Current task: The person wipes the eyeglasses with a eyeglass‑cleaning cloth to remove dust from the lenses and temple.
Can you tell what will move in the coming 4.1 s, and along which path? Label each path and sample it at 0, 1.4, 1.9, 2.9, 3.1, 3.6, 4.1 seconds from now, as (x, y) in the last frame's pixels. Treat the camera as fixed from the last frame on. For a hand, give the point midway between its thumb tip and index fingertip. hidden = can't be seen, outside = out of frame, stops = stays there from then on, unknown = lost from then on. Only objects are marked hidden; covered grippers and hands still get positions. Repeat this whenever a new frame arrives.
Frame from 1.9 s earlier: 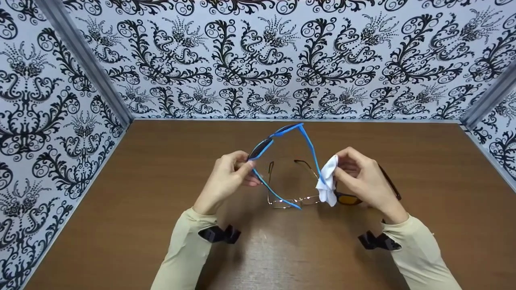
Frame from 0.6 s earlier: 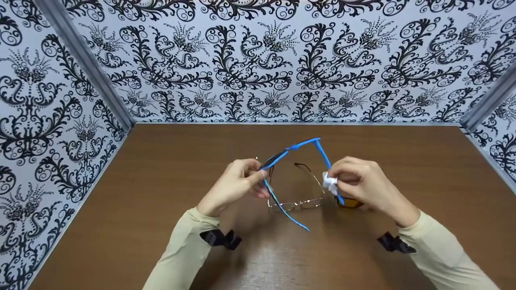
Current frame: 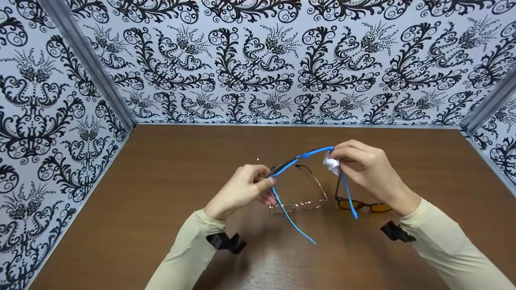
blue-framed sunglasses: (300, 157) (287, 147) (300, 165) (287, 148) (288, 150) (291, 148) (303, 151)
white cleaning cloth: (331, 164) (333, 196) (330, 175) (330, 198) (322, 204) (307, 216) (298, 208)
left hand: (276, 187) (268, 173) (275, 185) (268, 175) (269, 177) (274, 176) (284, 178)
right hand: (334, 164) (344, 190) (339, 174) (340, 196) (333, 202) (316, 210) (304, 201)

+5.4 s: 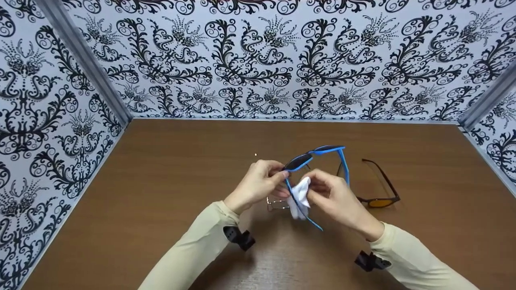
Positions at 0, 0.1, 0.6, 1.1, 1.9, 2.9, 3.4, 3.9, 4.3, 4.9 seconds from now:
blue-framed sunglasses: (311, 153) (311, 151) (309, 151) (313, 160) (311, 158) (299, 147) (308, 153) (309, 157) (304, 150) (312, 158)
white cleaning cloth: (299, 198) (303, 207) (313, 222) (295, 202) (299, 205) (300, 216) (292, 196) (295, 204) (312, 219) (300, 214)
left hand: (293, 178) (291, 177) (288, 174) (289, 179) (289, 179) (280, 174) (290, 178) (291, 182) (287, 178) (293, 184)
right hand: (303, 191) (305, 198) (314, 213) (297, 194) (300, 200) (305, 209) (294, 188) (296, 194) (311, 211) (301, 199)

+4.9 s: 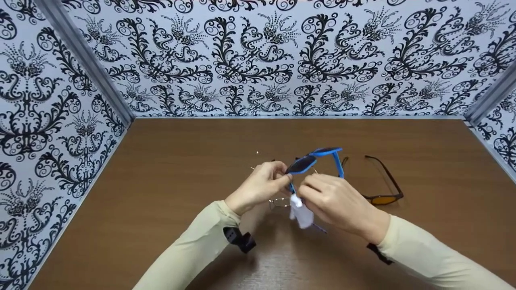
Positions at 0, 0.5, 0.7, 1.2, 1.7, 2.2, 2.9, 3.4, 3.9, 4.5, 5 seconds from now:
blue-framed sunglasses: (313, 155) (321, 159) (317, 158) (305, 147) (276, 130) (241, 119) (241, 164) (237, 183) stops
white cleaning cloth: (301, 212) (297, 208) (301, 217) (323, 236) (341, 235) (342, 237) (344, 237) (344, 237) (344, 236) (338, 226) (339, 229)
left hand: (294, 182) (298, 185) (297, 182) (284, 172) (255, 153) (215, 137) (210, 165) (208, 182) (210, 179) (236, 178) (273, 202)
right hand: (302, 198) (299, 192) (300, 201) (325, 225) (344, 228) (347, 230) (348, 229) (348, 229) (348, 228) (343, 219) (346, 223)

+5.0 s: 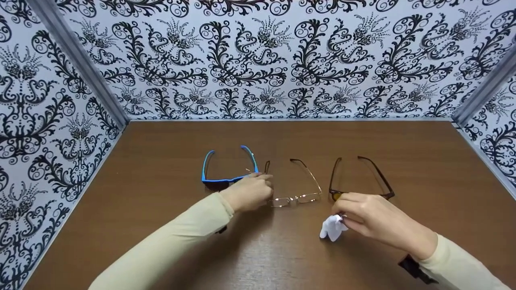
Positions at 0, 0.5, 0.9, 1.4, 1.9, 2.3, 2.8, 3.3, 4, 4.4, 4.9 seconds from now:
gold wire-rimmed eyeglasses: (293, 199) (295, 196) (299, 191) (317, 179) (326, 168) (325, 166) (323, 163) (324, 164) (324, 169) stops
white cleaning cloth: (333, 227) (332, 228) (332, 221) (338, 202) (312, 184) (320, 181) (321, 177) (318, 176) (308, 184) (315, 181) (318, 184)
left hand: (268, 202) (268, 205) (270, 200) (286, 200) (301, 197) (301, 198) (298, 195) (299, 194) (296, 195) (298, 196) (298, 199)
right hand: (339, 220) (338, 220) (337, 212) (341, 190) (316, 187) (321, 182) (320, 181) (319, 180) (312, 188) (317, 187) (318, 188)

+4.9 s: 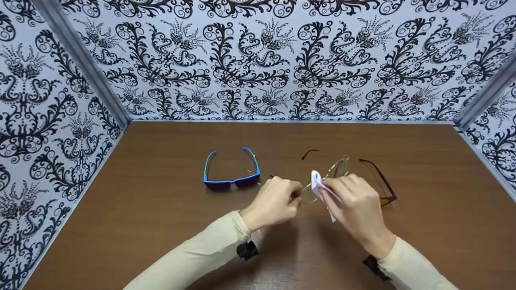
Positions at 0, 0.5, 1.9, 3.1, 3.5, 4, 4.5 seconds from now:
white cleaning cloth: (320, 187) (330, 190) (349, 171) (338, 179) (334, 194) (331, 191) (344, 180)
right hand: (321, 190) (330, 187) (352, 171) (342, 181) (337, 185) (335, 186) (347, 174)

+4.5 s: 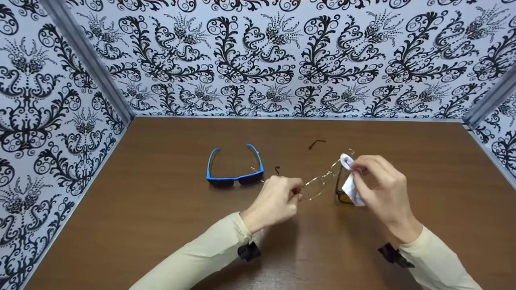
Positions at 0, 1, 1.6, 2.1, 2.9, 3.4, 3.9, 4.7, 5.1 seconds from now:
gold wire-rimmed eyeglasses: (327, 174) (324, 176) (324, 179) (322, 180) (322, 181) (317, 158) (320, 160) (316, 172) (308, 167)
white cleaning cloth: (350, 179) (345, 172) (336, 188) (342, 175) (346, 174) (337, 191) (324, 189) (310, 187) (306, 190)
left hand: (300, 198) (298, 200) (297, 202) (295, 202) (295, 202) (300, 191) (304, 191) (291, 190) (281, 185)
right hand: (353, 173) (348, 172) (346, 185) (347, 176) (349, 175) (342, 188) (330, 189) (315, 186) (310, 189)

